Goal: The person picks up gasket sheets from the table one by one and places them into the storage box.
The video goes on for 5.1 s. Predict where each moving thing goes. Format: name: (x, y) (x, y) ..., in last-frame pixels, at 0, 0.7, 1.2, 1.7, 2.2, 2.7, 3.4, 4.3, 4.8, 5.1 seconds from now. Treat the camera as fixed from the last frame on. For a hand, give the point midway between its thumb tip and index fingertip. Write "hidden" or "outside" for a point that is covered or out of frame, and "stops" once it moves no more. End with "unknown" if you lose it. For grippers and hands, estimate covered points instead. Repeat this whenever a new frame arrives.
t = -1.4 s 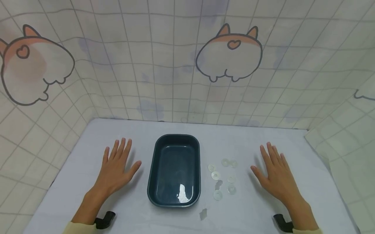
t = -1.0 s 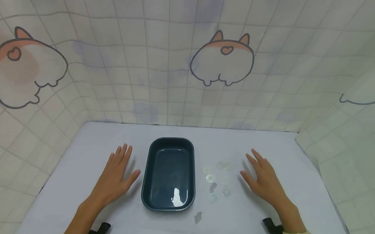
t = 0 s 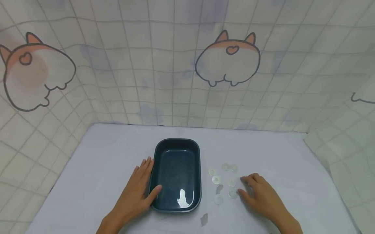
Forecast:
small silver ring gasket: (233, 194) (233, 194) (233, 194) (233, 194) (232, 193) (232, 193) (232, 192) (224, 184) (220, 178) (218, 175)
right hand: (237, 181) (239, 191) (230, 190) (231, 191) (231, 191) (231, 192) (230, 190) (222, 183) (217, 177) (215, 174)

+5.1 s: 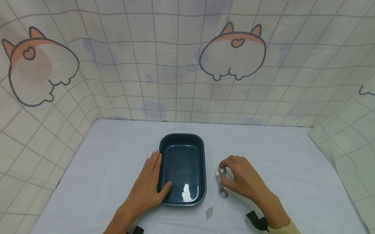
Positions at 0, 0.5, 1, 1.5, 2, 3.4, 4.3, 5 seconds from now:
small silver ring gasket: (222, 170) (216, 166) (208, 163) (199, 161) (194, 159) (184, 162) stops
right hand: (219, 169) (214, 165) (206, 163) (199, 160) (194, 158) (189, 155) (212, 171) (218, 188)

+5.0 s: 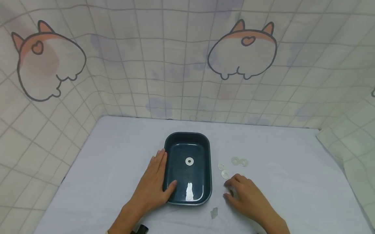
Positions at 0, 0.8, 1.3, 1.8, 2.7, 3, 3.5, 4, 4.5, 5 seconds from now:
small silver ring gasket: (229, 194) (229, 194) (229, 194) (228, 193) (227, 194) (228, 192) (229, 192) (230, 191) (227, 183) (224, 179)
right hand: (223, 188) (225, 192) (226, 193) (228, 192) (226, 191) (227, 190) (228, 190) (228, 189) (226, 181) (223, 177)

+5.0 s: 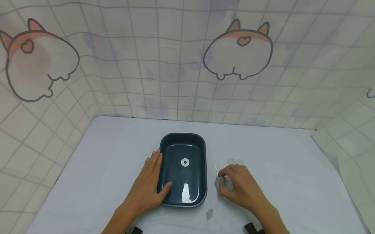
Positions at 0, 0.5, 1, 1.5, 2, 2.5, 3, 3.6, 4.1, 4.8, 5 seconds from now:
small silver ring gasket: (220, 180) (219, 171) (216, 166) (204, 165) (203, 166) (199, 165) (194, 160) (189, 158) (184, 160) (178, 170) (178, 170)
right hand: (219, 178) (216, 169) (215, 166) (202, 164) (202, 165) (198, 164) (193, 160) (189, 157) (183, 160) stops

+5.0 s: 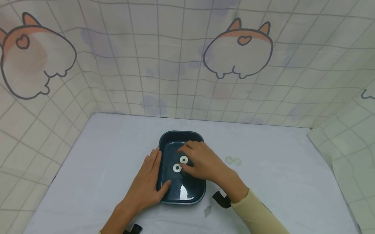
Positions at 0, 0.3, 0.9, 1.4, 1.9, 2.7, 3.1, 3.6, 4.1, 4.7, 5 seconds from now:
right hand: (180, 157) (187, 158) (204, 159) (210, 161) (216, 167) (218, 172) stops

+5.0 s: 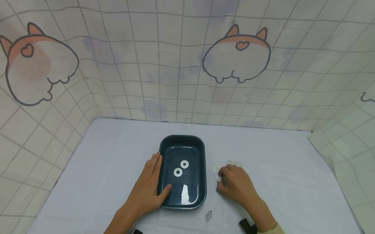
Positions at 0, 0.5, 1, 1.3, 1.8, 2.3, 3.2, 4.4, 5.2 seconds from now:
small silver ring gasket: (219, 178) (219, 178) (218, 176) (218, 176) (218, 175) (218, 173) (216, 168) (205, 165) (198, 162)
right hand: (218, 176) (218, 175) (218, 175) (218, 174) (217, 173) (217, 171) (215, 166) (204, 164) (197, 162)

